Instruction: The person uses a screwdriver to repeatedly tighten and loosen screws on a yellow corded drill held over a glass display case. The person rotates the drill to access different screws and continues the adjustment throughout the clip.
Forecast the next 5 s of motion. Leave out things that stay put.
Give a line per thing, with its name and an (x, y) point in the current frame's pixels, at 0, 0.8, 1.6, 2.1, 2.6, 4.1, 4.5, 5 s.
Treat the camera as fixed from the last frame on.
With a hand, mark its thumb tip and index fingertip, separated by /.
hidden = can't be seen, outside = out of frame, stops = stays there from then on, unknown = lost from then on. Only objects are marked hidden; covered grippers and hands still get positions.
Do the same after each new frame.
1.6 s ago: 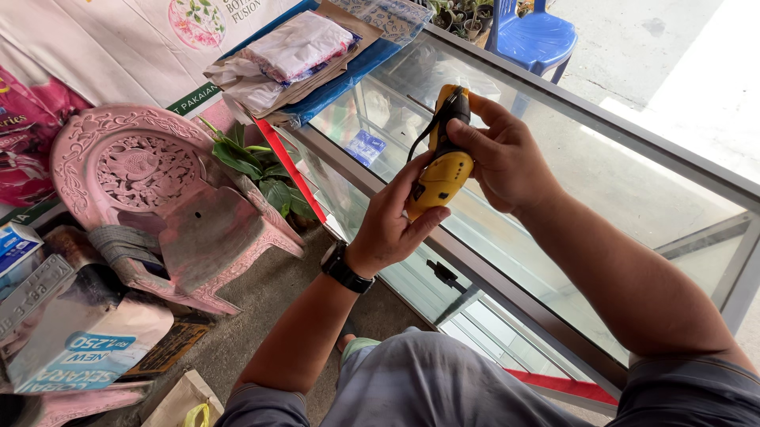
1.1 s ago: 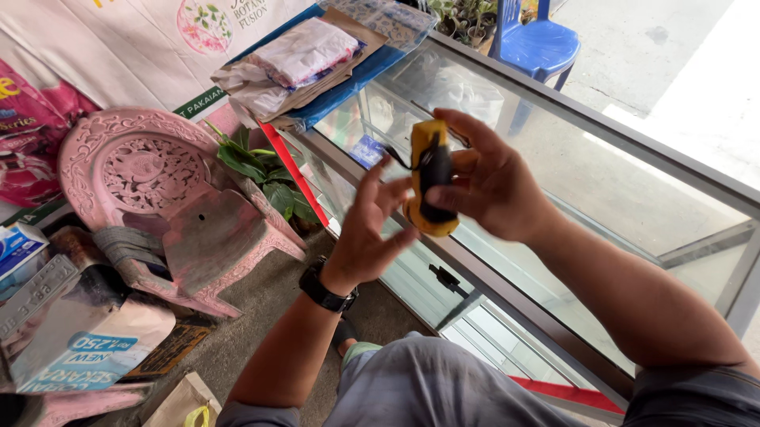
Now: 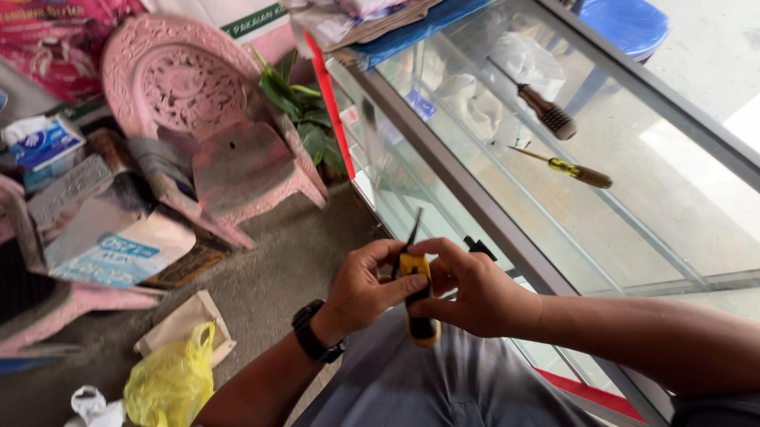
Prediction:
yellow and black drill: (419, 299) (431, 316) (422, 295) (521, 146) (629, 168) (618, 217) (625, 225) (662, 237)
black wrist strap: (410, 237) (429, 276) (440, 274) (547, 147) (659, 166) (603, 265) (629, 259) (694, 221)
left hand: (420, 275)/(421, 251) (437, 326)/(427, 287) (441, 332)/(425, 288) (514, 194)/(523, 148) (613, 208)/(640, 167) (577, 284)/(593, 257) (599, 281)/(619, 246) (653, 254)/(672, 218)
right hand: (418, 312)/(412, 253) (441, 345)/(436, 294) (443, 333)/(440, 293) (507, 192)/(529, 154) (603, 209)/(656, 173) (577, 278)/(608, 262) (589, 278)/(632, 252) (636, 263)/(685, 220)

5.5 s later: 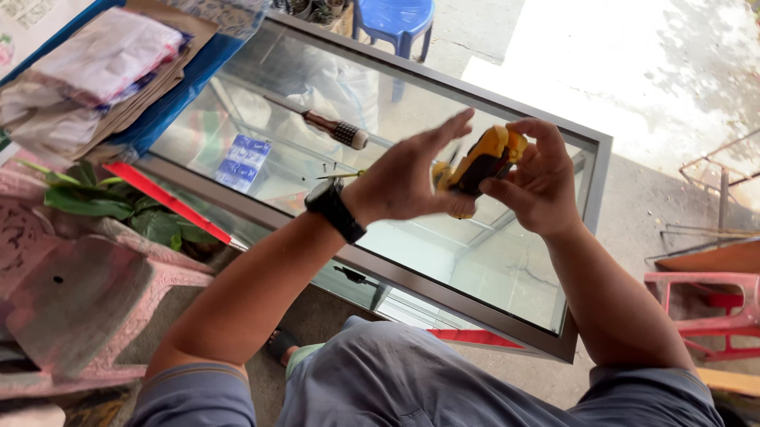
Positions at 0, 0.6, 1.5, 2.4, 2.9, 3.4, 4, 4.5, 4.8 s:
yellow and black drill: (481, 164) (479, 149) (456, 164) (441, 141) (433, 136) (440, 137) (438, 142) (424, 151) (412, 174)
left hand: (472, 214)/(469, 107) (466, 214)/(466, 138) (464, 210)/(457, 145) (414, 160)/(437, 153) (384, 131)/(430, 149) (399, 147)/(432, 118) (366, 124)/(421, 111) (425, 156)/(406, 108) (444, 211)/(403, 122)
right hand: (486, 178)/(504, 127) (509, 133)/(506, 103) (497, 125)/(472, 132) (510, 136)/(511, 126) (468, 154)/(482, 123) (469, 156)/(492, 111) (477, 150)/(493, 143) (448, 191)/(440, 183) (423, 223)/(403, 225)

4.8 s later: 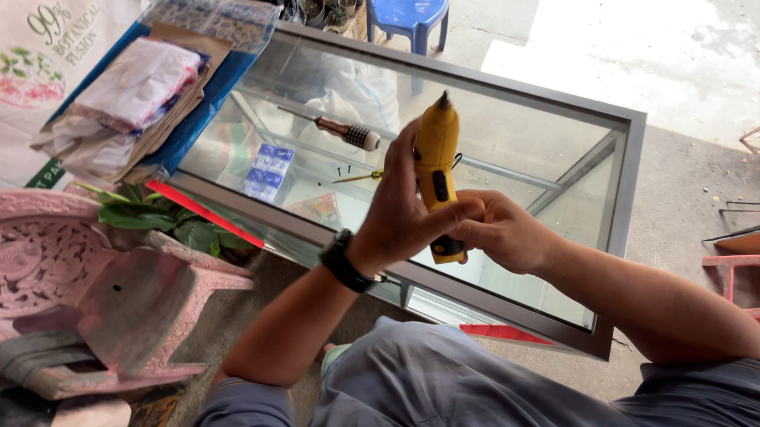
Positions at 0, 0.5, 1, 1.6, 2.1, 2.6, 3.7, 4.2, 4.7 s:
yellow and black drill: (438, 172) (403, 199) (351, 244) (339, 254) (324, 259) (294, 273) (235, 174) (237, 173) (241, 171)
small yellow-handled screwdriver: (370, 176) (370, 176) (370, 176) (370, 176) (370, 176) (370, 176) (281, 192) (274, 187) (276, 186)
left hand: (474, 210)/(426, 119) (435, 307)/(364, 151) (376, 344)/(305, 197) (358, 353)/(293, 210) (335, 308)/(315, 238) (314, 301)/(313, 273) (267, 189)/(265, 179) (274, 186)/(273, 178) (277, 187)/(272, 179)
right hand: (452, 222)/(432, 225) (422, 255)/(402, 250) (383, 314)/(366, 295) (371, 320)/(356, 308) (345, 319)/(335, 300) (334, 340)/(305, 302) (284, 210)/(277, 194) (278, 208)/(274, 192) (275, 204)/(278, 190)

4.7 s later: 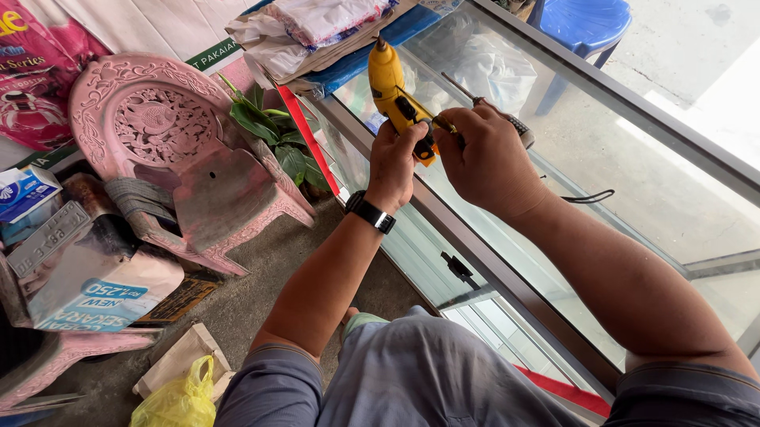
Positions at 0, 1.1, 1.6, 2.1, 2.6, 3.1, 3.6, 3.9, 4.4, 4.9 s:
yellow and black drill: (395, 100) (399, 108) (392, 106) (398, 104) (403, 113) (392, 102) (392, 94) stops
small yellow-handled screwdriver: (437, 120) (448, 131) (447, 120) (445, 115) (487, 83) (443, 118) (437, 114) (439, 113) (429, 109) (431, 108)
right hand: (435, 133)/(441, 122) (447, 150)/(457, 134) (444, 136)/(452, 123) (447, 133)/(453, 121) (485, 95)/(490, 90) (441, 129)/(445, 120) (436, 137)/(448, 112) (439, 131)/(443, 106) (433, 116)/(428, 116) (434, 113)/(427, 121)

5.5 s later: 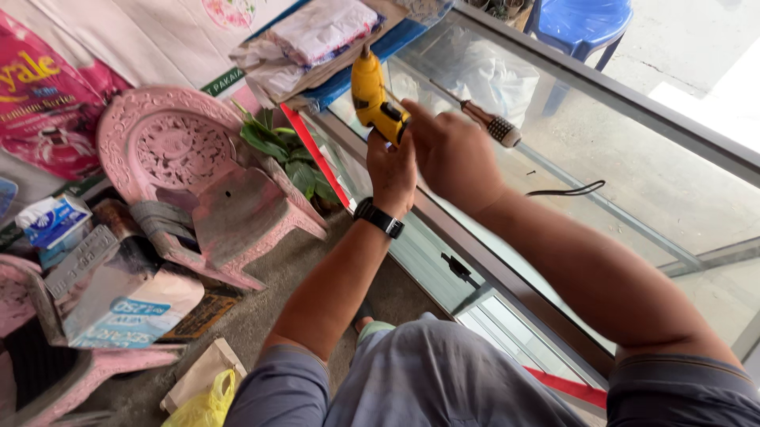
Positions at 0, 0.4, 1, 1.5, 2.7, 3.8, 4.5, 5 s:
yellow and black drill: (376, 106) (378, 102) (402, 121) (388, 88) (382, 85) (440, 163) (377, 152) (378, 141)
small yellow-handled screwdriver: (407, 110) (433, 110) (463, 121) (479, 109) (484, 106) (480, 116) (441, 149) (437, 143)
left hand: (410, 130)/(396, 116) (412, 127)/(399, 120) (419, 147)/(415, 134) (385, 126)/(356, 92) (370, 124)/(343, 90) (434, 201)/(446, 192) (371, 175)/(393, 155) (377, 155)/(391, 129)
right hand: (408, 129)/(401, 96) (429, 129)/(416, 89) (437, 166)/(483, 146) (458, 127)/(501, 141) (462, 123)/(494, 133) (441, 166)/(439, 119) (398, 190)/(419, 143) (412, 200)/(412, 137)

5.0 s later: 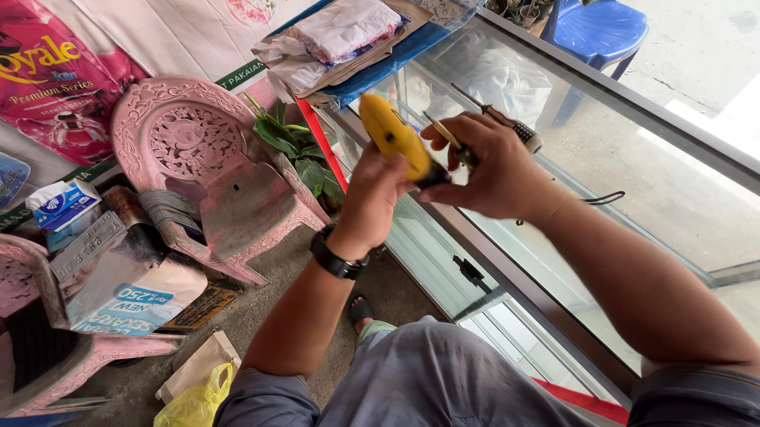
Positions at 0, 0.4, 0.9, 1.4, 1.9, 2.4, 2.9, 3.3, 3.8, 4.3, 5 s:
yellow and black drill: (398, 140) (399, 135) (402, 139) (378, 163) (352, 153) (351, 162) (356, 163) (359, 164) (365, 163) (389, 144) (400, 139)
small yellow-handled screwdriver: (456, 145) (454, 142) (456, 145) (444, 191) (456, 177) (442, 181) (439, 187) (439, 187) (445, 186) (477, 163) (471, 169)
left hand: (396, 154)/(411, 129) (425, 178)/(416, 145) (423, 185)/(423, 158) (410, 215)/(413, 155) (381, 202)/(378, 139) (337, 216)/(376, 162) (374, 215)/(383, 169) (379, 219)/(387, 172) (387, 220)/(394, 172) (408, 197)/(415, 151) (416, 192)/(426, 144)
right hand: (428, 200)/(431, 138) (429, 191)/(429, 157) (430, 203)/(447, 171) (426, 220)/(439, 177) (428, 206)/(442, 168) (445, 196)/(436, 175) (438, 201)/(432, 183) (438, 201)/(432, 184) (441, 205)/(447, 187) (470, 174)/(478, 156) (466, 183)/(469, 165)

